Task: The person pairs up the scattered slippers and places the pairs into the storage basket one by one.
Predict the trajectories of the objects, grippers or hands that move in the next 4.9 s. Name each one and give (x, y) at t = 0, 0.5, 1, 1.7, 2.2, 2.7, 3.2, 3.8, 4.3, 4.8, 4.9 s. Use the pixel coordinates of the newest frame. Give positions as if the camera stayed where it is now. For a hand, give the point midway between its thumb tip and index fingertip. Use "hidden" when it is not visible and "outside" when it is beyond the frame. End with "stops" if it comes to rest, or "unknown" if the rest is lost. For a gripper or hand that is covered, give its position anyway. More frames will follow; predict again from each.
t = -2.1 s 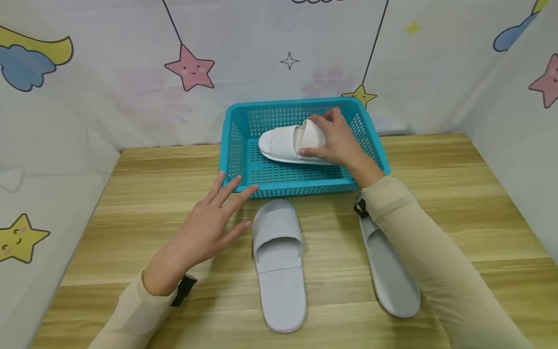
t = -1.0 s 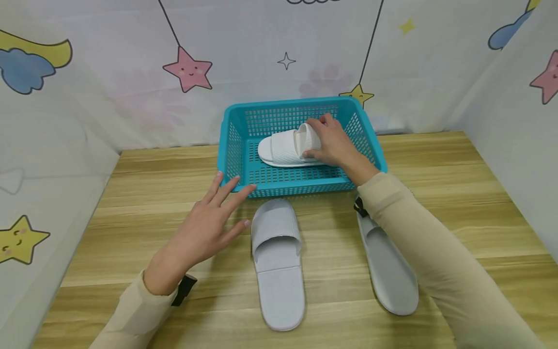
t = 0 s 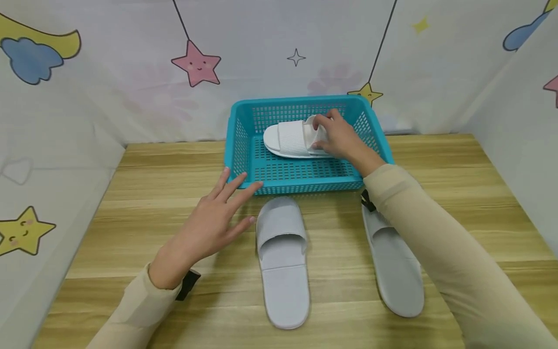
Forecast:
right hand: (309, 138) (307, 133) (309, 135) (309, 135) (309, 135) (309, 135) (308, 132) (309, 133) (311, 138) (311, 152) (312, 155)

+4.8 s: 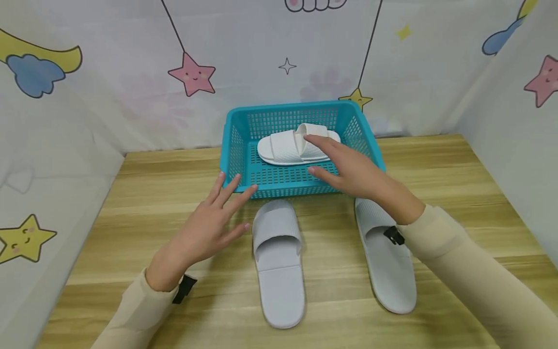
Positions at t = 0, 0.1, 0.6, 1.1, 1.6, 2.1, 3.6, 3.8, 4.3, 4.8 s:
right hand: (303, 155) (304, 158) (322, 168) (357, 183) (374, 200) (373, 214) (366, 215) stops

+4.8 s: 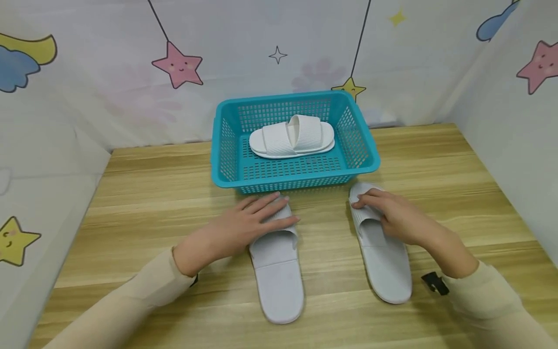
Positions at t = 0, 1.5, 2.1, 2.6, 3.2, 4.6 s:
gray slipper: (276, 259) (278, 265) (278, 258) (274, 252) (266, 248) (266, 248)
left hand: (270, 223) (261, 244) (251, 244) (247, 245) stops
right hand: (360, 208) (359, 209) (360, 210) (360, 209) (359, 209) (368, 216)

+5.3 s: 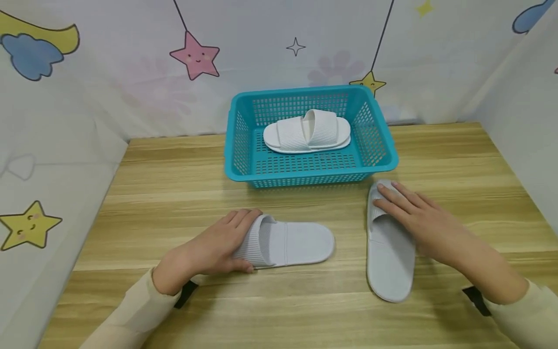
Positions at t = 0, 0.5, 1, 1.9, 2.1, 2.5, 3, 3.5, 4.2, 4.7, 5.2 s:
gray slipper: (278, 244) (278, 244) (278, 244) (282, 242) (282, 242) (279, 242) (282, 243) (285, 244) (293, 249) (296, 248) (299, 251)
gray slipper: (391, 240) (379, 240) (376, 239) (354, 231) (351, 232) (344, 232) (334, 234) (326, 234) (322, 239) stops
left hand: (254, 238) (255, 238) (255, 238) (261, 235) (265, 235) (269, 233) (272, 235) (276, 237) (286, 243) (292, 241) (294, 243)
right hand: (389, 215) (381, 227) (379, 228) (363, 223) (360, 224) (354, 224) (344, 227) (338, 228) (326, 234) (319, 235) (318, 237)

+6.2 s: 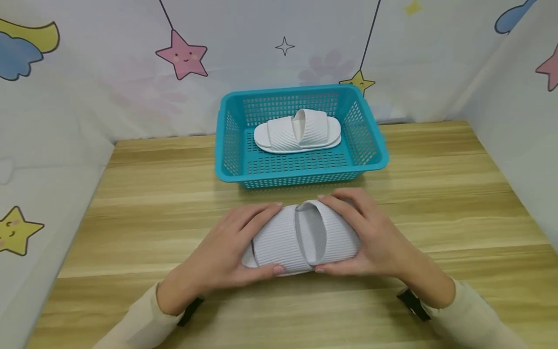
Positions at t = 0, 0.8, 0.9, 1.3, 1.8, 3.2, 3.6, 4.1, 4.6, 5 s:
gray slipper: (294, 243) (305, 211) (306, 209) (306, 189) (301, 170) (288, 134) (291, 144) (294, 150) (295, 155) (295, 155)
gray slipper: (315, 236) (325, 206) (325, 204) (324, 184) (318, 166) (302, 131) (304, 139) (307, 145) (307, 150) (306, 151)
left hand: (278, 235) (241, 204) (240, 203) (241, 200) stops
right hand: (315, 231) (334, 207) (335, 203) (336, 184) (329, 166) (310, 129) (308, 139) (308, 143) (307, 147) (308, 147)

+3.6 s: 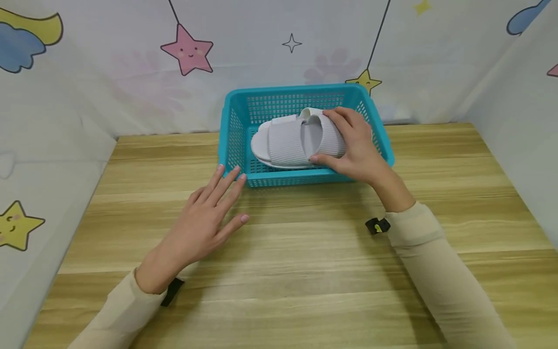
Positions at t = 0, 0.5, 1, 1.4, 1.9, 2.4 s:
gray slipper: (296, 143) (299, 150) (299, 154) (299, 155) (299, 155) hidden
gray slipper: (310, 139) (312, 145) (312, 149) (311, 151) (310, 152) hidden

